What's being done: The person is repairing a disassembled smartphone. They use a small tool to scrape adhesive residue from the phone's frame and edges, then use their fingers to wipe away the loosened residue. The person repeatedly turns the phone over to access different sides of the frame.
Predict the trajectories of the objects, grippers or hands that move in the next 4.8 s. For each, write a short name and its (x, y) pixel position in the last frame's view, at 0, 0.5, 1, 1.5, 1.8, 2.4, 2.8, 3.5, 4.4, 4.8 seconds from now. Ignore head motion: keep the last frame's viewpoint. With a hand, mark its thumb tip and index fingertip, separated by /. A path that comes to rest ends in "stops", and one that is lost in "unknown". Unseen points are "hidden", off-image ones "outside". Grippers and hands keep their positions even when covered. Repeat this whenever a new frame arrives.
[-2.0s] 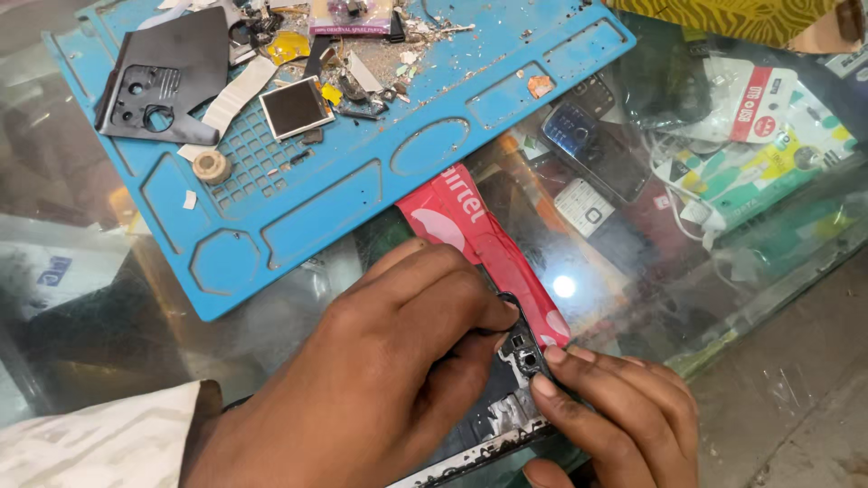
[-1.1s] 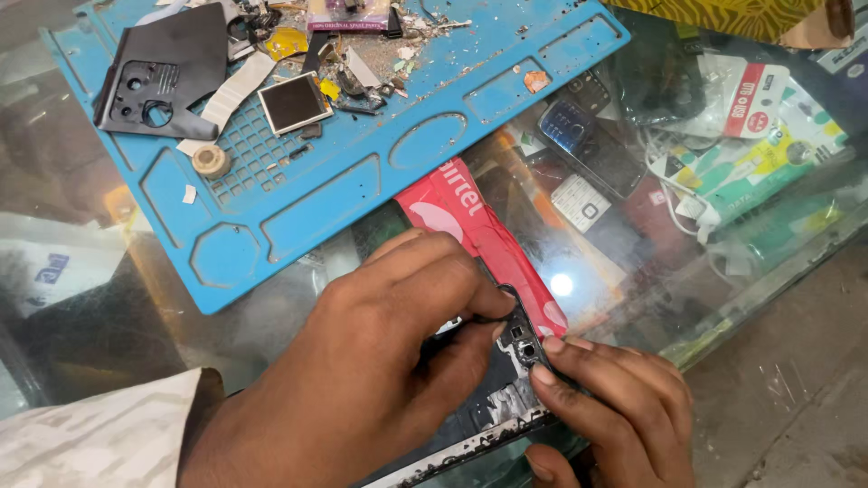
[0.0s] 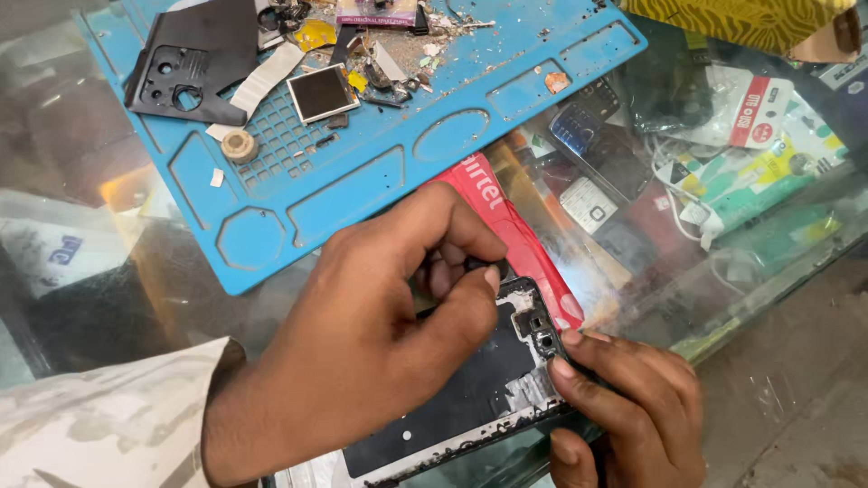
disassembled smartphone frame: (434, 399) (412, 403) stops
small black scraping tool: (483, 264) (485, 296) hidden hidden hidden hidden hidden hidden hidden hidden
left hand: (494, 289)/(488, 263) (500, 318)/(490, 294) (493, 329)/(480, 304) (495, 340)/(481, 313) (492, 334)/(482, 308) (502, 330)/(492, 304) (501, 337)/(491, 307) (497, 348)/(481, 318) (491, 343)/(472, 316) (488, 328)/(478, 308)
right hand: (556, 421)/(563, 367) (538, 431)/(552, 394) (540, 428)/(554, 392) (539, 428)/(551, 393) (540, 429)/(552, 392) (539, 429)/(550, 394) (540, 428)/(553, 397) (544, 428)/(554, 396) (544, 428)/(555, 395) (546, 450)/(551, 390)

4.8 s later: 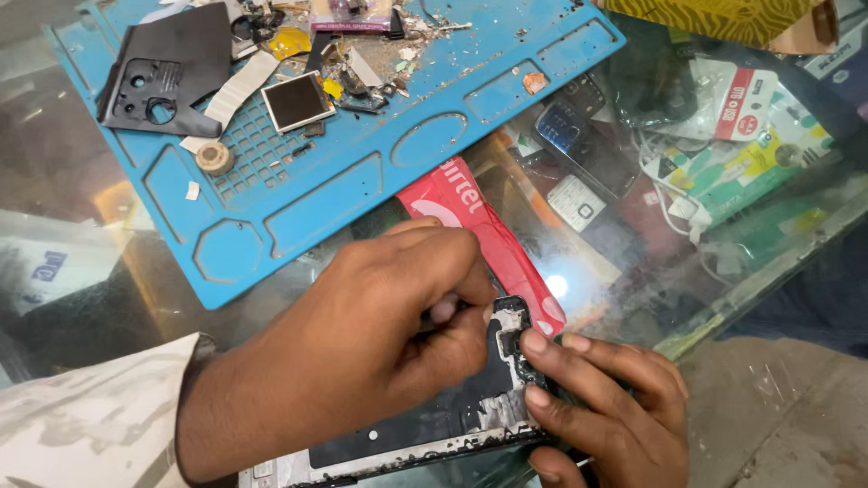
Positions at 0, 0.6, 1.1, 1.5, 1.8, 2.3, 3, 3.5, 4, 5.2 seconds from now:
disassembled smartphone frame: (400, 407) (417, 410) (417, 410) (417, 410) (397, 416) (392, 418) (393, 420) (393, 425) (394, 415) (430, 408)
small black scraping tool: hidden hidden (461, 302) hidden hidden hidden hidden hidden hidden (401, 312)
left hand: (471, 330)/(461, 311) (333, 329)/(324, 324) (463, 335)/(451, 311) (473, 348)/(457, 325) (469, 351)/(450, 329) (466, 356)/(446, 329) (471, 364)/(445, 337) (462, 362)/(445, 332) (467, 337)/(455, 317) (411, 480)/(415, 323)
right hand: (532, 451)/(538, 391) (801, 218)/outside (718, 317)/(786, 259) (546, 444)/(565, 364) (514, 391)/(537, 308) (510, 393)/(529, 301) (515, 382)/(532, 303) (513, 391)/(529, 310) (520, 384)/(533, 312) (535, 361)/(518, 309)

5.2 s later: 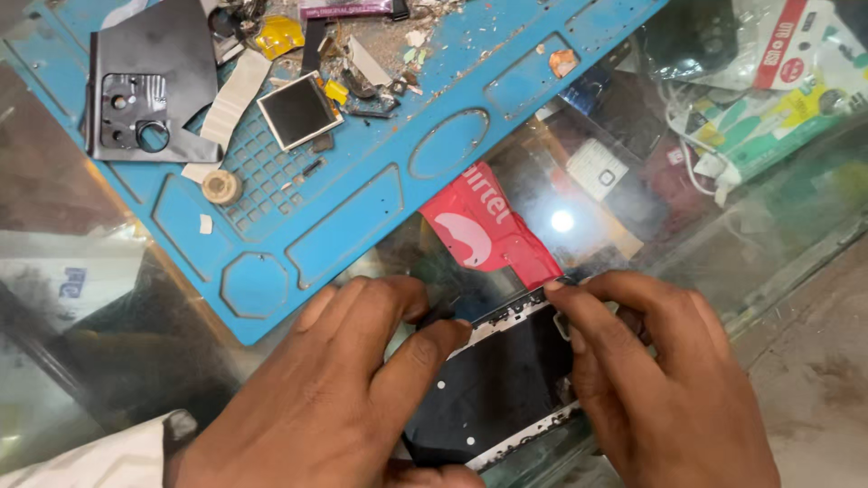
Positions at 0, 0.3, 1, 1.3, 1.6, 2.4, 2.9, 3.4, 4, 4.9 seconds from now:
left hand: (465, 487)/(454, 326) (461, 485)/(455, 326) (458, 478)/(451, 325) (459, 477)/(451, 323) (462, 477)/(449, 325) (407, 389)/(448, 324) (414, 390)/(443, 328) (413, 391)/(445, 325) (417, 397)/(445, 321) (456, 443)/(449, 319)
right hand: (576, 347)/(560, 297) (546, 330)/(561, 288) (554, 328)/(554, 287) (558, 331)/(543, 289) (554, 329)/(552, 285) (560, 330)/(552, 288) (556, 330)/(552, 289) (558, 332)/(574, 287) (561, 331)/(566, 285) (553, 341)/(565, 289)

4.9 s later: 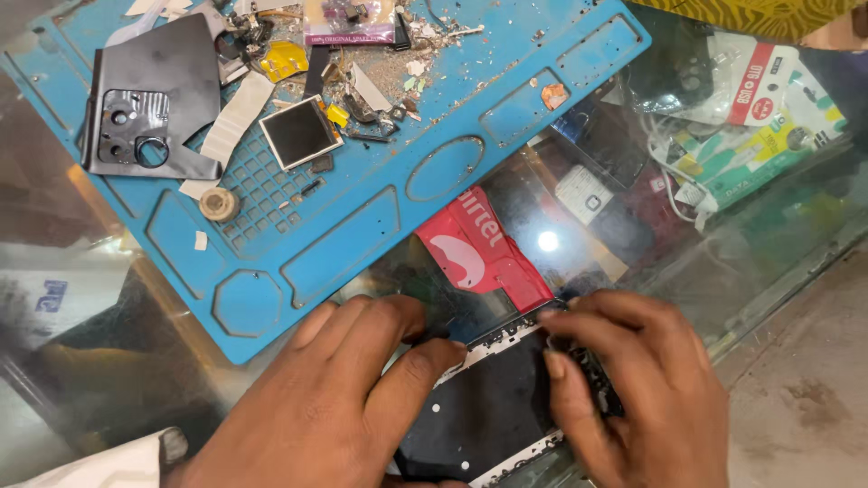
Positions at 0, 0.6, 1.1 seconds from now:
disassembled smartphone frame: (465, 418) (446, 427) (439, 426)
small black scraping tool: (434, 332) (474, 342) (489, 300)
left hand: (459, 472)/(451, 345) (464, 367)/(485, 320) (502, 316)/(501, 279)
right hand: (551, 365)/(565, 315) (524, 465)/(574, 336) (524, 453)/(553, 371)

